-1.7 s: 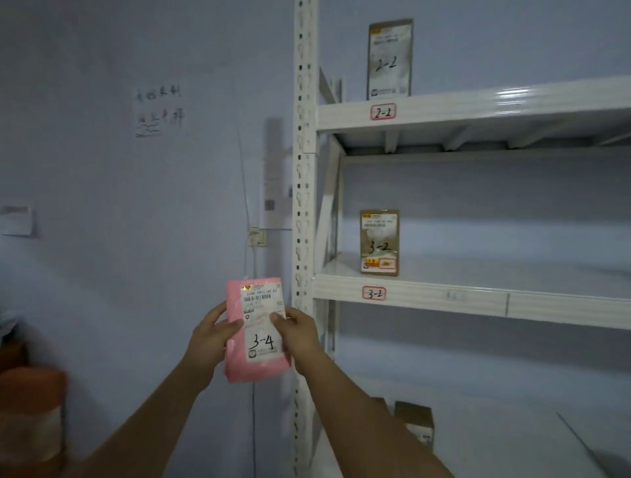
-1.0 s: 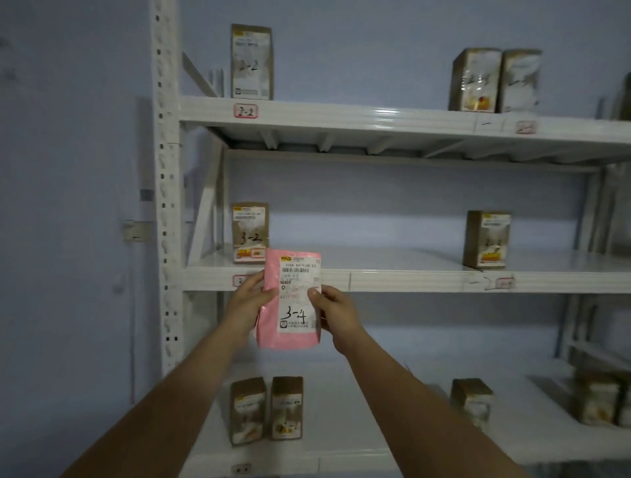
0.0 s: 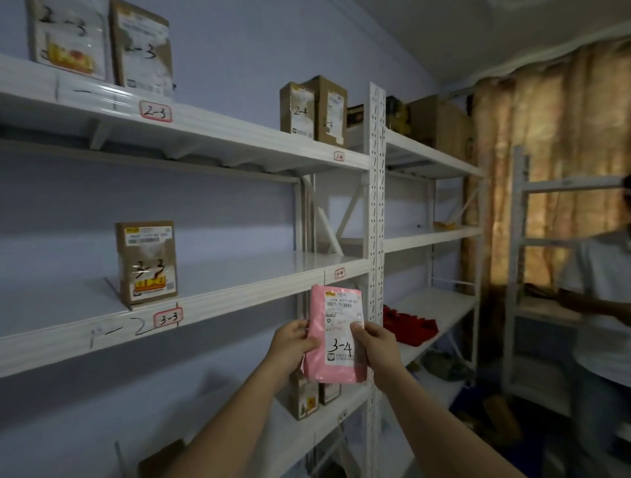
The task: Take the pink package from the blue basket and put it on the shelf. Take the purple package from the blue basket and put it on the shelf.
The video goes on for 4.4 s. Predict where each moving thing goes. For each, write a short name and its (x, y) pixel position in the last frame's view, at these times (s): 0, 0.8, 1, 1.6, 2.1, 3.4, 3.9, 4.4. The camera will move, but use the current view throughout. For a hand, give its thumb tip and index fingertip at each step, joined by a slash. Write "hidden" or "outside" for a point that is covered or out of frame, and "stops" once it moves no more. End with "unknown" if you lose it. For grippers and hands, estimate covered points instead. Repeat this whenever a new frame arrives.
pink package: (336, 333) (333, 248) (326, 251) (323, 260) (326, 258) hidden hidden hidden
left hand: (321, 341)/(318, 328) (325, 250)/(314, 245) (320, 253)/(312, 253) (319, 259)/(312, 258) (308, 257)/(303, 258) outside unknown
right hand: (353, 329)/(347, 335) (344, 252)/(346, 251) (334, 251)/(336, 250) (332, 256)/(331, 260) (348, 255)/(344, 258) outside unknown

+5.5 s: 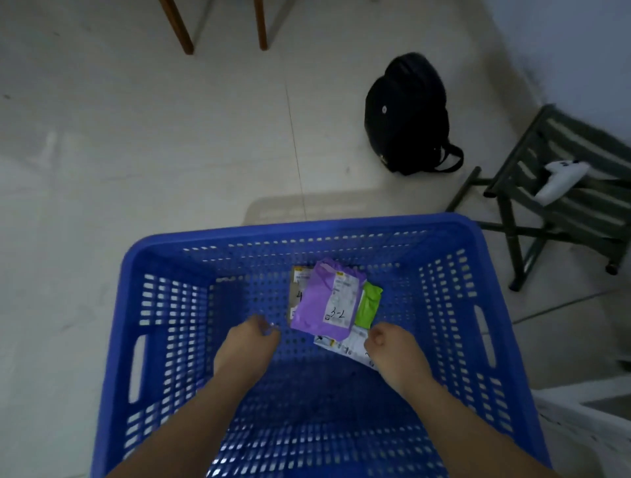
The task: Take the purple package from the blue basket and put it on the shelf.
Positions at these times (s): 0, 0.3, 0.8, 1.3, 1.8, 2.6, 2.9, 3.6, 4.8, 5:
purple package: (328, 300) (328, 300) (342, 311) outside hidden hidden hidden hidden hidden hidden
left hand: (273, 324)/(263, 333) (302, 310)/(289, 306) (332, 312)/(335, 304) unknown
right hand: (369, 336)/(370, 344) (366, 329)/(368, 337) (385, 324)/(390, 332) outside unknown

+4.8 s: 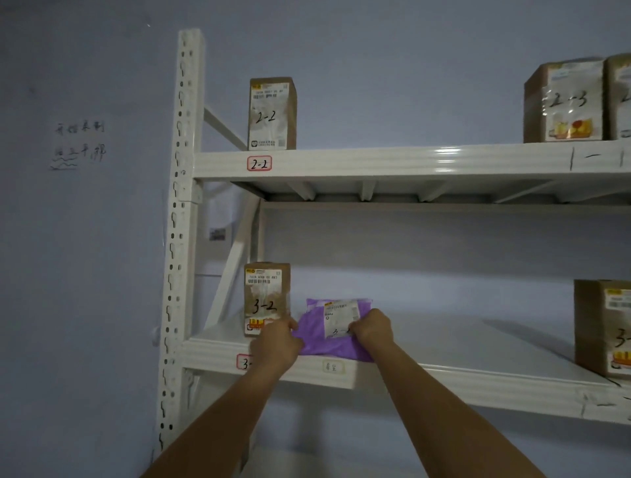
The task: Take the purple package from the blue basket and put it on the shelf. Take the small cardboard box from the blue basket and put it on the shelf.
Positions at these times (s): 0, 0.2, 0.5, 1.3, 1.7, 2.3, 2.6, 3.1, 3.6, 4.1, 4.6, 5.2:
left hand: (302, 335)/(299, 327) (295, 334)/(295, 337) (290, 333)/(288, 338) (38, 429)/(38, 427) outside outside outside unknown
right hand: (355, 324)/(360, 323) (342, 332)/(357, 326) (348, 330)/(365, 321) (156, 413)/(150, 438) outside outside outside outside outside outside outside outside

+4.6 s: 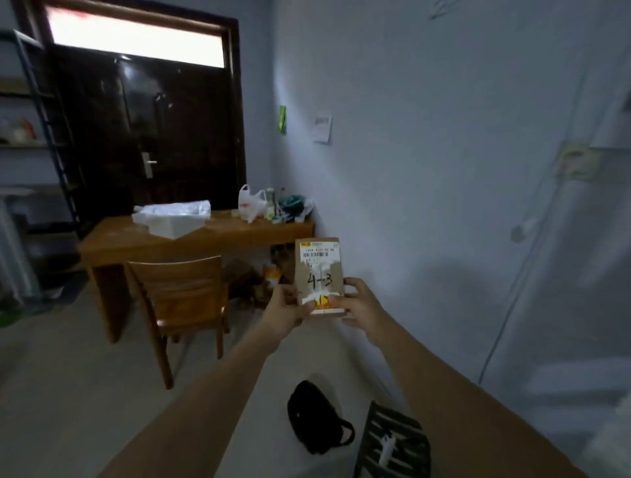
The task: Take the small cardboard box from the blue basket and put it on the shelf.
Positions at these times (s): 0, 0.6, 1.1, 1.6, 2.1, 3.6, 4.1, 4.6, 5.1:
small cardboard box: (319, 276) (446, 256) outside hidden hidden hidden hidden hidden hidden
left hand: (314, 304)/(300, 293) (422, 294)/(408, 269) outside/(582, 252) unknown
right hand: (331, 304)/(335, 289) (451, 291)/(472, 271) outside unknown

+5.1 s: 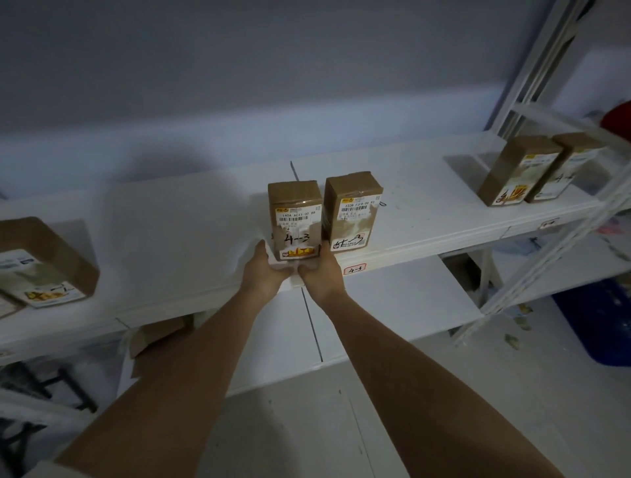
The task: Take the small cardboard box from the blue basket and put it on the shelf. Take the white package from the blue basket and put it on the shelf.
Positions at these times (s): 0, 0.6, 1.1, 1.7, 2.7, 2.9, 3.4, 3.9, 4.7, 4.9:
small cardboard box: (297, 221) (280, 229) hidden hidden hidden hidden hidden hidden hidden hidden
left hand: (296, 265)/(270, 241) (68, 445)/(60, 402) outside outside outside outside outside outside unknown
right hand: (296, 267)/(308, 241) (172, 373)/(184, 354) outside outside outside outside outside outside unknown

